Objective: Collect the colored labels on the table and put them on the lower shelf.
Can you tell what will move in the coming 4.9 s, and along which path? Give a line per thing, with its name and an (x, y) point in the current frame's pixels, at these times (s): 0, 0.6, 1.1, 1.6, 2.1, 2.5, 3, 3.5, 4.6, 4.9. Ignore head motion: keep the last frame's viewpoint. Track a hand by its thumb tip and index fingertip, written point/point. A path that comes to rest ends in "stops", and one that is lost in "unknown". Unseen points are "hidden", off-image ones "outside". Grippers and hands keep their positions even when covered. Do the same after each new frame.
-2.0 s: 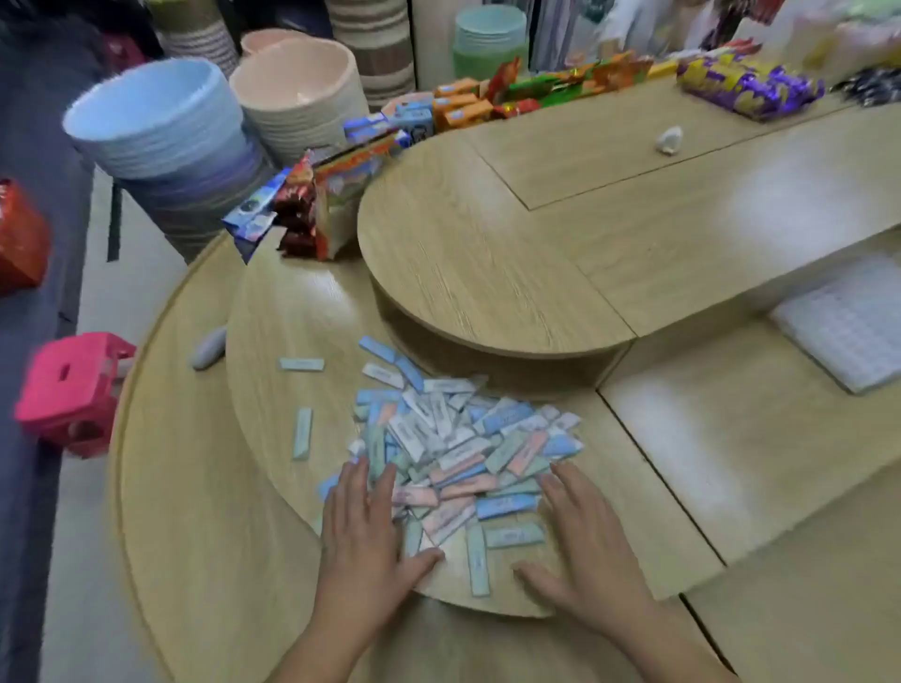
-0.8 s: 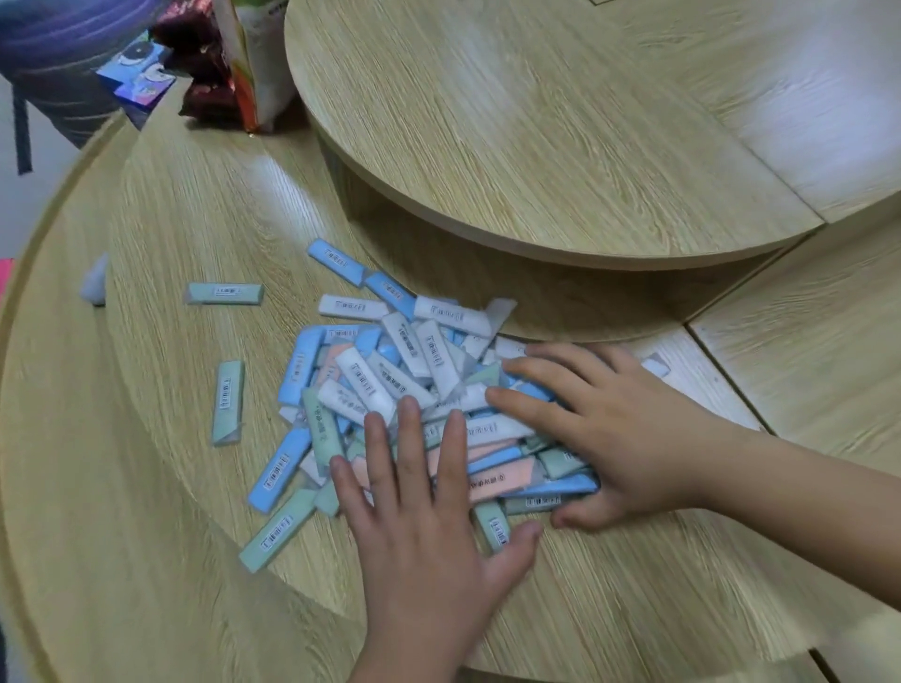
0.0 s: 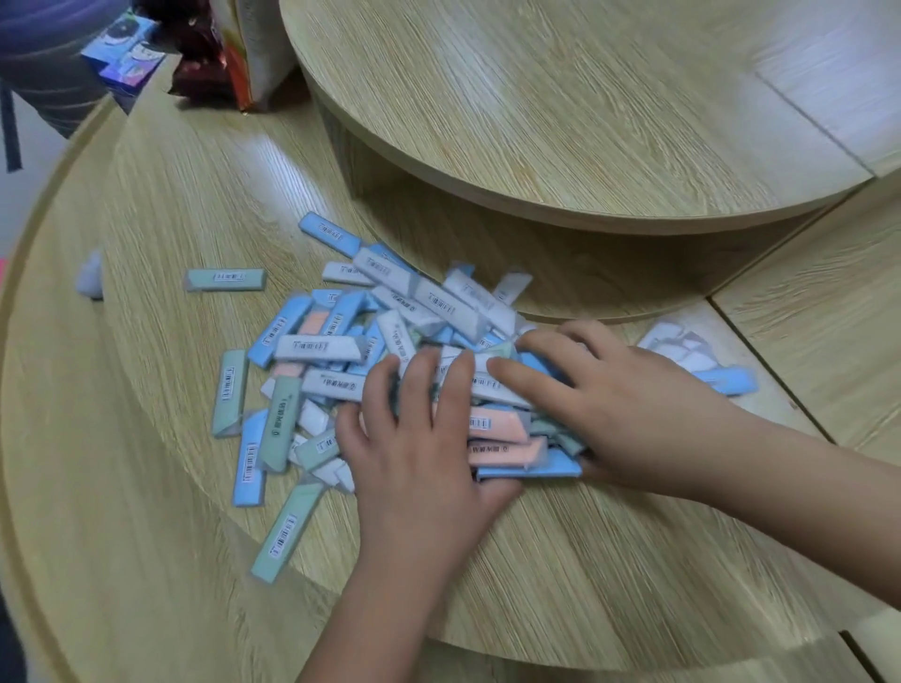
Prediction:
bunch of colored labels: (496, 415) (495, 398) (499, 384) (506, 377) (527, 354) (566, 365) (770, 452) outside outside outside
left hand: (525, 458)/(456, 368) (481, 426)/(454, 358) (485, 409)/(471, 341) (472, 395)/(478, 326) (476, 368)/(507, 301) (507, 374)/(548, 316) (707, 469)/(773, 405) outside outside outside
right hand: (561, 443)/(502, 355) (550, 421)/(504, 357) (565, 418)/(519, 342) (568, 403)/(520, 326) (577, 388)/(541, 308) (620, 406)/(591, 321) (896, 537)/(838, 424) outside outside outside

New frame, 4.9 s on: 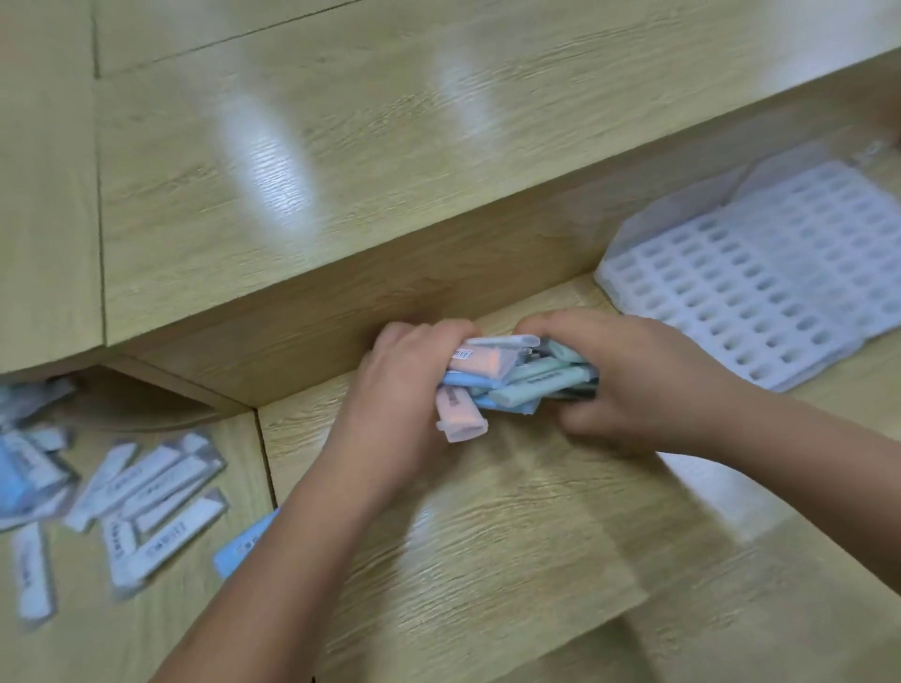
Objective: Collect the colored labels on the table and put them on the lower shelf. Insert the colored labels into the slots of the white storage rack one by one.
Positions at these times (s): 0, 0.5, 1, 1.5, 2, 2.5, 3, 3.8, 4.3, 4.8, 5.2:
bunch of colored labels: (504, 376) (505, 374) (524, 363) (527, 356) stops
white label: hidden hidden hidden hidden (456, 504) outside outside (777, 405) (737, 230) (677, 215) (683, 208)
blue label: hidden hidden (539, 432) (615, 501) (615, 501) (621, 491) (628, 529) outside outside (868, 148) (810, 170)
pink label: hidden hidden (548, 412) (578, 430) stops
left hand: (462, 403)/(478, 342) (493, 394)/(461, 341) (525, 393)/(443, 310) (526, 416)/(441, 336) (495, 508)/(436, 460) outside outside (773, 383)/(743, 373) (726, 210)/(732, 204) (657, 214)/(681, 192) (660, 211)/(695, 178)
right hand: (558, 411)/(511, 350) (533, 380)/(474, 305) (595, 392)/(504, 301) (618, 422)/(588, 355) (648, 553)/(649, 493) (656, 523)/(643, 484) (668, 540)/(649, 504) outside outside outside (847, 151)/(847, 136)

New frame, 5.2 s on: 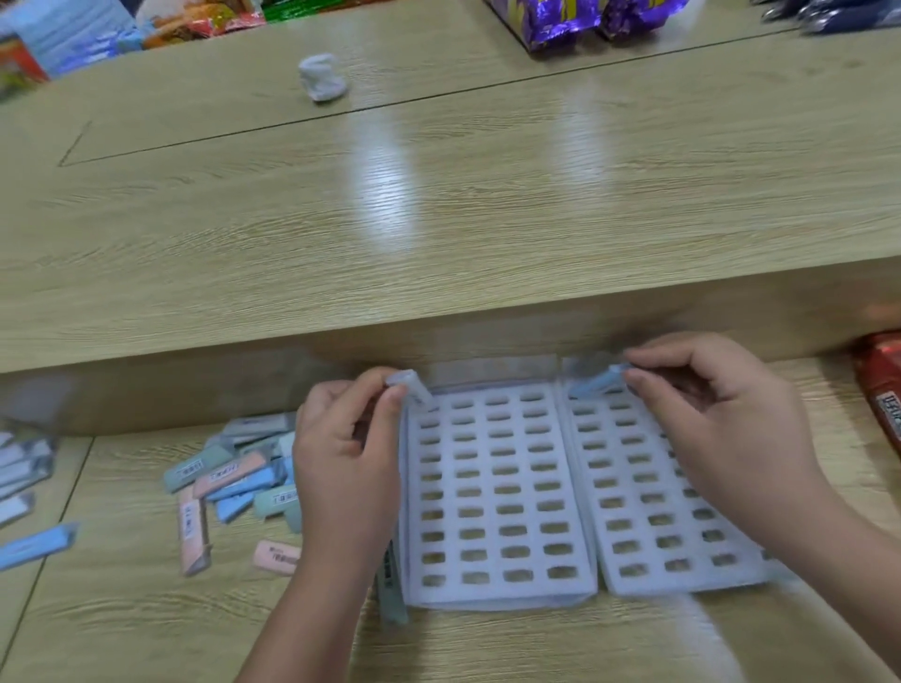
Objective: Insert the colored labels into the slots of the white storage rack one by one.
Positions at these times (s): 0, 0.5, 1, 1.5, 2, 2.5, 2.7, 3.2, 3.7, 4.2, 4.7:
blue label: (600, 382) (581, 385) (587, 381) stops
pink label: (191, 530) (191, 530) (193, 535) (195, 541) (202, 563) (478, 396) (520, 382) (541, 386) (537, 381) (533, 388) (533, 388)
green label: (390, 589) (390, 589) (390, 589) (370, 584) (367, 634) (692, 453) (727, 391) (714, 363) (699, 366) stops
left hand: (398, 384)/(408, 368) (411, 396)/(417, 374) (198, 502)/(190, 496) (201, 555)/(174, 551) (200, 587)/(192, 588) (463, 404)/(477, 389) (512, 385)/(512, 361) (506, 394)/(521, 374) (497, 383)/(515, 366) (510, 393)/(510, 352) (253, 542)/(262, 504)
right hand: (631, 376)/(626, 361) (606, 384)/(586, 362) (341, 623)/(344, 606) (357, 646)/(379, 624) (392, 664)/(373, 646) (752, 480)/(772, 425) (785, 401)/(795, 373) (751, 363)/(743, 351) (734, 370)/(714, 358) (745, 375)/(711, 352) (354, 593)/(344, 549)

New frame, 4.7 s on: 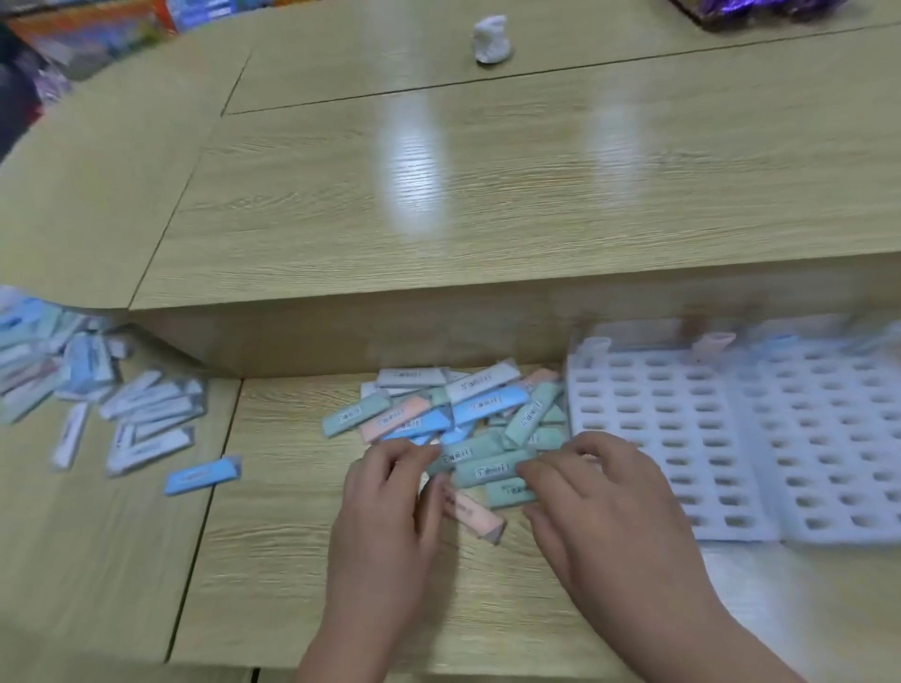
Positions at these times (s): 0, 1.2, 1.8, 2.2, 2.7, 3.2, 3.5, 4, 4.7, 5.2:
green label: (490, 469) (505, 406) (650, 349) (702, 338) (755, 349) (885, 326) outside outside outside outside
green label: (511, 491) (584, 481) (841, 373) outside outside (891, 350) stops
left hand: (436, 478)/(438, 445) (494, 425)/(498, 401) (661, 369)/(669, 315) (695, 339)/(718, 320) (747, 346)/(750, 319) (894, 325)/(878, 302) outside (876, 394)/(899, 354) (601, 492)/(583, 458) (415, 448)/(411, 409)
right hand: (537, 530)/(532, 488) (597, 506)/(600, 474) (874, 380)/(873, 320) outside outside outside outside outside (669, 429)/(642, 394) (499, 442)/(501, 375)

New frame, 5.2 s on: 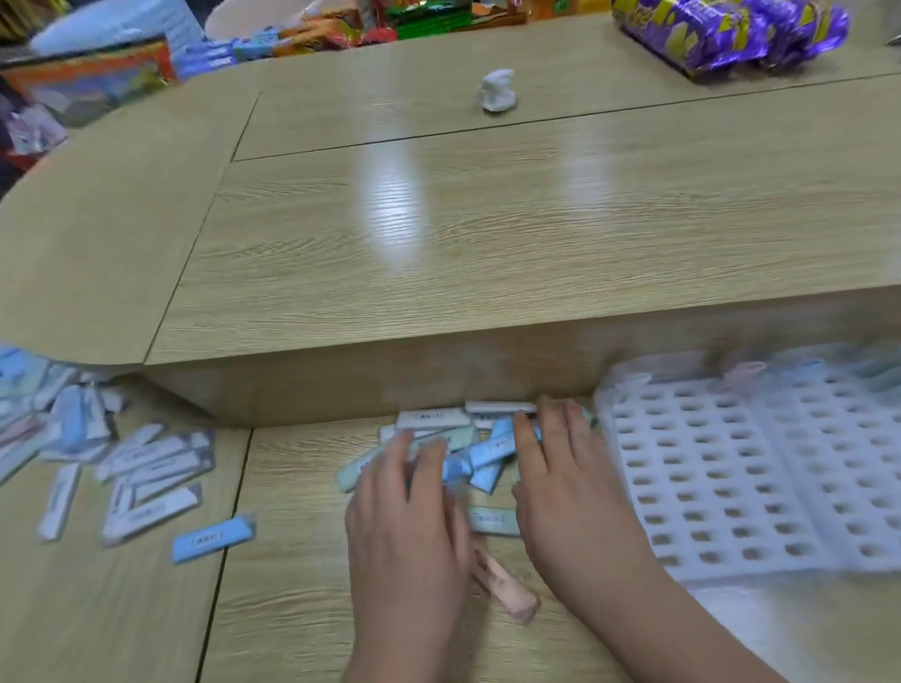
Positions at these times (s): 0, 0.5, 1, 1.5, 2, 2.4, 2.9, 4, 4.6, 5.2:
bunch of colored labels: (458, 448) (453, 484) (421, 476) stops
blue label: (489, 451) (489, 451) (461, 479) (612, 422) (793, 368) (802, 399) (777, 395) hidden (797, 391) (797, 391)
green label: (559, 460) (552, 478) (543, 501) (880, 467) outside outside outside outside outside outside
green label: hidden hidden hidden hidden (553, 511) (553, 511) (553, 511) (553, 511) (553, 511) (508, 493)
green label: hidden hidden hidden hidden (587, 523) (587, 523) (587, 523) (587, 523) (587, 523) (664, 525)
left hand: (450, 495)/(440, 453) (440, 534)/(432, 478) (447, 500)/(467, 479) (646, 464)/(654, 434) (837, 388)/(836, 390) (823, 407)/(819, 380) (791, 420)/(787, 397) (765, 438)/(779, 397) (582, 537)/(559, 510) (500, 527)/(493, 514)
right hand: (532, 482)/(527, 413) (521, 556)/(509, 472) (505, 553)/(522, 438) (866, 420)/(826, 413) outside outside outside outside (704, 514)/(680, 486) (595, 532)/(579, 534)

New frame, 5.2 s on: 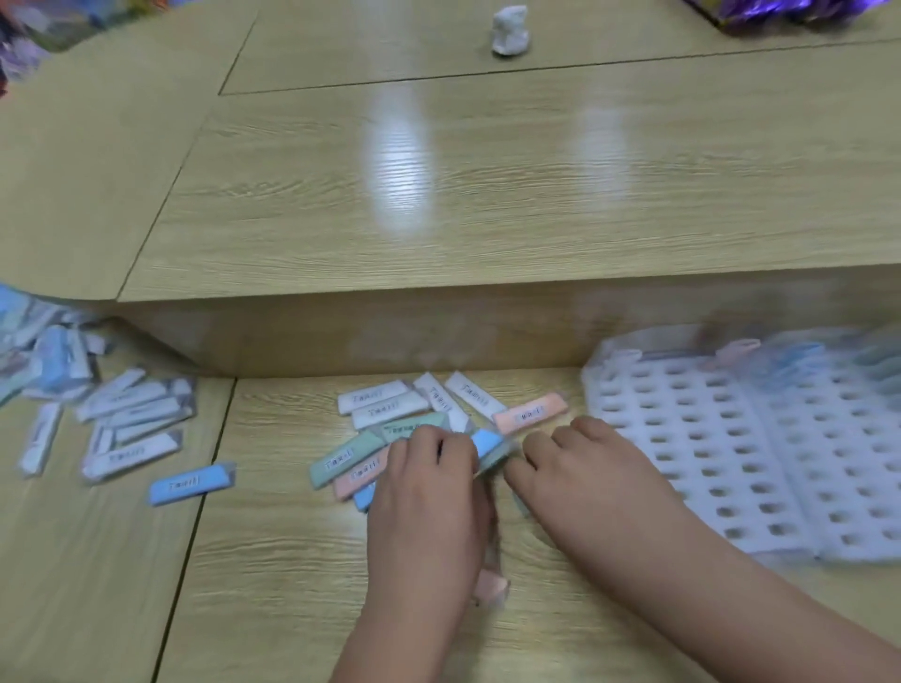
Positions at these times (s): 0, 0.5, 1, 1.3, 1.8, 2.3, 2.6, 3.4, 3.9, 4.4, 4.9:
green label: (490, 458) (582, 450) outside outside outside outside outside stops
green label: (642, 496) (744, 501) outside outside outside outside outside stops
pink label: (489, 586) (489, 586) (489, 586) (489, 586) (489, 586) (489, 586) (489, 586) (476, 572) (445, 487) (709, 379) (766, 349)
green label: (389, 537) (389, 537) (389, 537) (389, 537) (389, 537) (389, 537) (389, 537) (473, 499) (546, 464) (856, 403) outside
left hand: (480, 490)/(473, 477) (610, 467)/(590, 445) outside outside outside outside (885, 460)/(863, 453) (488, 585)/(469, 548) (460, 489)/(464, 475) (699, 375)/(724, 349) (749, 351)/(755, 322)
right hand: (574, 500)/(557, 501) (718, 515)/(698, 479) outside outside outside outside outside/(857, 429) (486, 532)/(479, 502) (564, 461)/(543, 449) outside outside

